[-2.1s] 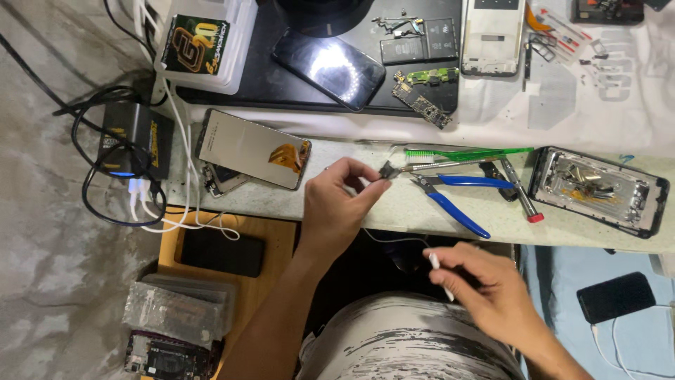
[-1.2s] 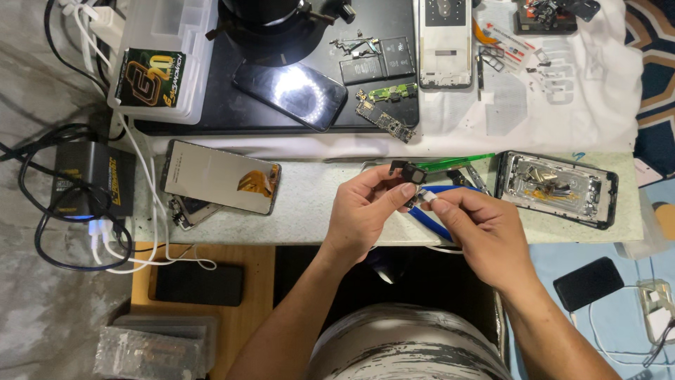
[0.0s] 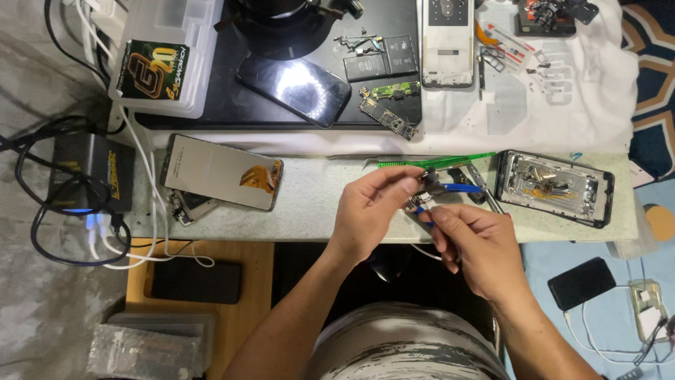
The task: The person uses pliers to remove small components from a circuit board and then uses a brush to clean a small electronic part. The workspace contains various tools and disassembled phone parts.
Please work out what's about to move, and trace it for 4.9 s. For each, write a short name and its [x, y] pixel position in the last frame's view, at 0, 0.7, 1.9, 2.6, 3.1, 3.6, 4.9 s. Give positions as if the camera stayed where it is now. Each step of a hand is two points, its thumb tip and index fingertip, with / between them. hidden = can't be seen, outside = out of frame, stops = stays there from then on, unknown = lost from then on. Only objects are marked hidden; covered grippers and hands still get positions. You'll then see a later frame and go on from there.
small black phone circuit board: [422, 188] [436, 183] [435, 181] [441, 190] [442, 189] [440, 184] [392, 181]
white USB charging cable: [426, 252] [437, 236] [423, 231] [426, 240] [428, 238] [433, 229] [382, 244]
left hand: [411, 186]/[420, 173] [418, 198]/[422, 178] [414, 198]/[420, 165] [423, 200]/[429, 186] [423, 199]/[428, 188] [419, 197]/[414, 179] [384, 186]/[394, 168]
right hand: [442, 212]/[426, 221] [443, 197]/[448, 185] [452, 189]/[450, 182] [456, 174]/[452, 176] [460, 176]/[455, 172] [447, 194]/[459, 184] [450, 180]/[445, 164]

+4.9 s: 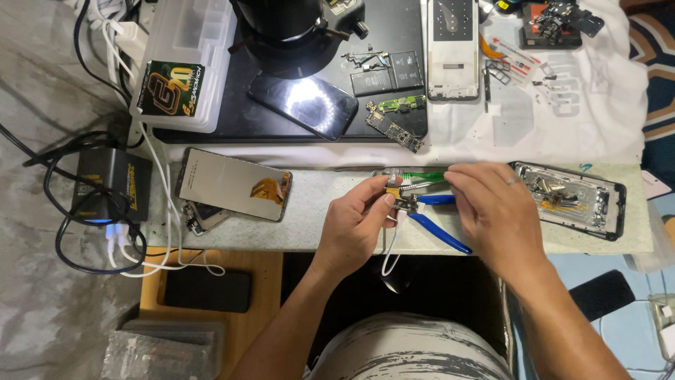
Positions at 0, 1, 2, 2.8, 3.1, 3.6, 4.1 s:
small black phone circuit board: [398, 192] [362, 194] [392, 216] [400, 214] [402, 219] [403, 224] [403, 226]
white USB charging cable: [389, 253] [358, 261] [374, 270] hidden hidden hidden [370, 280]
green toothbrush: [428, 177] [420, 226] [572, 145] [437, 224] [450, 212] [433, 222] [436, 216]
blue-handled cutting pliers: [431, 213] [434, 210] [564, 140] [551, 148] stops
left hand: [390, 197]/[400, 180] [356, 200]/[358, 175] [385, 213]/[394, 190] [399, 221]/[395, 208] [399, 222]/[394, 205] [400, 223]/[397, 220] [402, 224]/[393, 218]
right hand: [454, 191]/[449, 175] [427, 240]/[433, 221] [567, 160]/[579, 141] [464, 253]/[452, 226] [468, 243]/[459, 218] [459, 249]/[445, 221] [456, 248]/[442, 223]

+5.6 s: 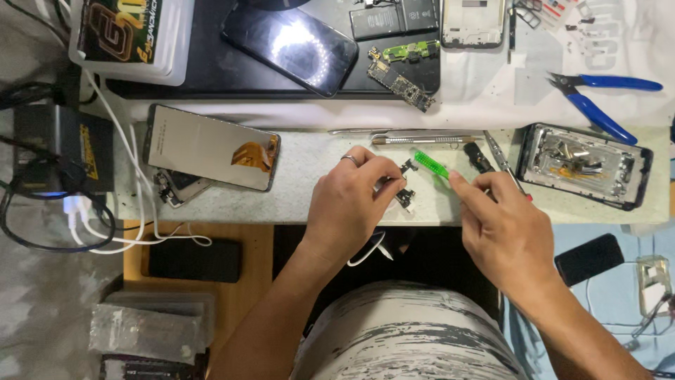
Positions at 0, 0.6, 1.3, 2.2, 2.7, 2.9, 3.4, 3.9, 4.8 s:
small black phone circuit board: [404, 184] [400, 183] [402, 181] [401, 181] [402, 180] [400, 179] [402, 180] [403, 181] [389, 185]
white USB charging cable: [367, 251] [375, 244] [375, 245] [379, 239] stops
green toothbrush: [440, 170] [435, 170] [449, 166] [439, 170] [436, 205] [424, 201] [447, 188] [446, 172] [365, 153]
left hand: [399, 184]/[392, 179] [401, 209]/[397, 184] [403, 213]/[399, 186] [406, 210]/[398, 191] [405, 211]/[393, 188] [404, 212]/[393, 184] [401, 212]/[388, 184] [403, 211]/[391, 184] [399, 205]/[392, 188]
right hand: [467, 208]/[451, 178] [454, 204]/[442, 178] [469, 197]/[460, 174] [457, 206]/[447, 181] [457, 230]/[447, 205] [450, 232]/[437, 206] [468, 220]/[455, 196] [470, 200]/[460, 176] [389, 173]/[381, 150]

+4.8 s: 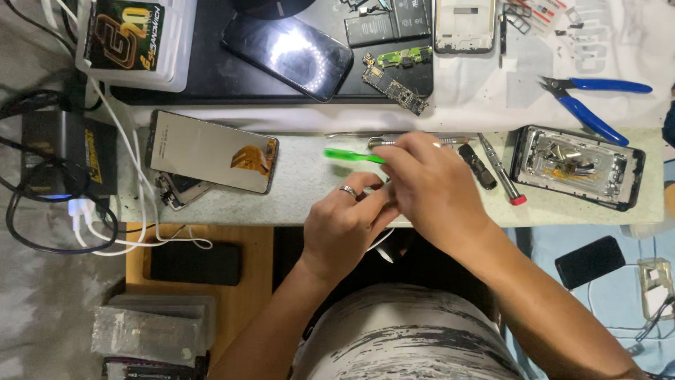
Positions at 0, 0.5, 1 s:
small black phone circuit board: [388, 188] [400, 182] [404, 181]
green toothbrush: [365, 157] [344, 170] [344, 170]
right hand: [388, 175]/[379, 154] [411, 148]/[403, 135] [415, 151]/[402, 134]

